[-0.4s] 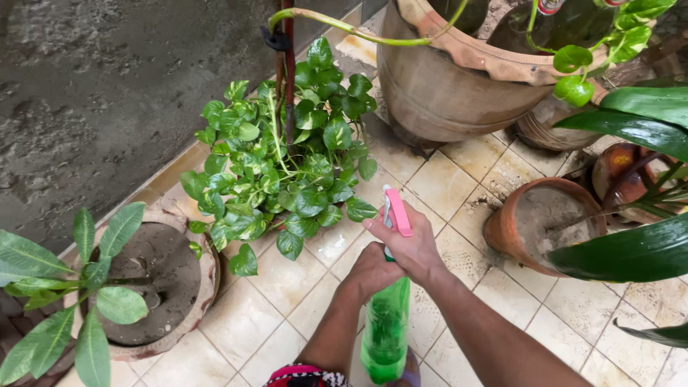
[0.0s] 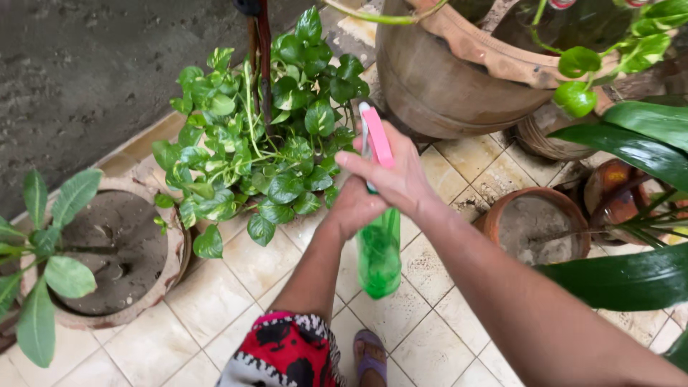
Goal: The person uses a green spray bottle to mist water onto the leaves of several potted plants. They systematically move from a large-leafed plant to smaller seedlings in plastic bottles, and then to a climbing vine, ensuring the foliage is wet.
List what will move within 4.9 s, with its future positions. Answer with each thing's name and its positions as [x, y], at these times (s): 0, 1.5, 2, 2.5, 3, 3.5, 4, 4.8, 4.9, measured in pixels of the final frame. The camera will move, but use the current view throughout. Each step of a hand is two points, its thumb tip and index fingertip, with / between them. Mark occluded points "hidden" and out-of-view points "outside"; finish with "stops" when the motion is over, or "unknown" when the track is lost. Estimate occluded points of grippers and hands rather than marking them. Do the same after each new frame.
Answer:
green spray bottle with pink trigger: [378, 213] [317, 283] [325, 301] [284, 313] [243, 301] [259, 264] [227, 250] [167, 255] [174, 263]
left hand: [407, 190]/[389, 151] [348, 262]/[337, 229] [357, 285]/[349, 267] [318, 300]/[322, 269] [279, 291]/[289, 257] [289, 253]/[296, 219] [257, 238]/[274, 211] [210, 253]/[242, 204] [217, 255]/[244, 209]
right hand: [343, 160]/[362, 138] [297, 223]/[313, 217] [315, 237]/[330, 237] [272, 250]/[295, 241] [233, 236]/[261, 228] [237, 198]/[263, 201] [212, 179]/[240, 187] [156, 186]/[198, 177] [169, 190]/[201, 188]

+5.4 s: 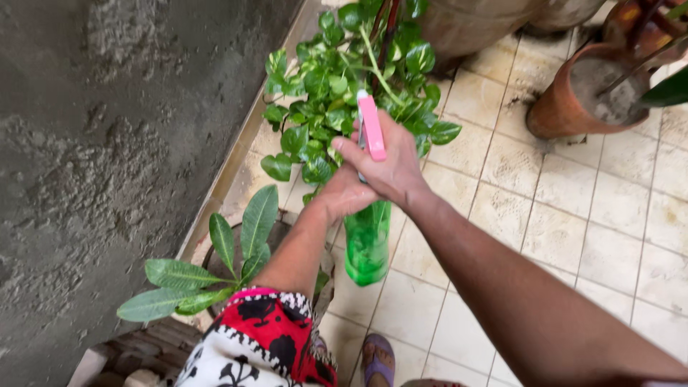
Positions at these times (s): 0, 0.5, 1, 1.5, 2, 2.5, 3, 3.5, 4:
green spray bottle with pink trigger: [369, 206] [360, 237] [357, 248] [353, 276] [356, 297] [372, 306] [385, 313] [372, 312] [378, 312]
left hand: [401, 189]/[390, 146] [386, 216]/[378, 186] [377, 225]/[367, 194] [374, 254]/[366, 215] [381, 276]/[379, 238] [402, 295]/[404, 263] [410, 285]/[406, 259] [392, 288]/[387, 263] [400, 290]/[394, 261]
right hand: [339, 145]/[360, 127] [320, 180]/[343, 163] [316, 191]/[340, 171] [314, 218]/[341, 197] [320, 237]/[346, 223] [356, 239]/[377, 226] [354, 244]/[372, 238] [340, 251]/[356, 249] [353, 259]/[369, 254]

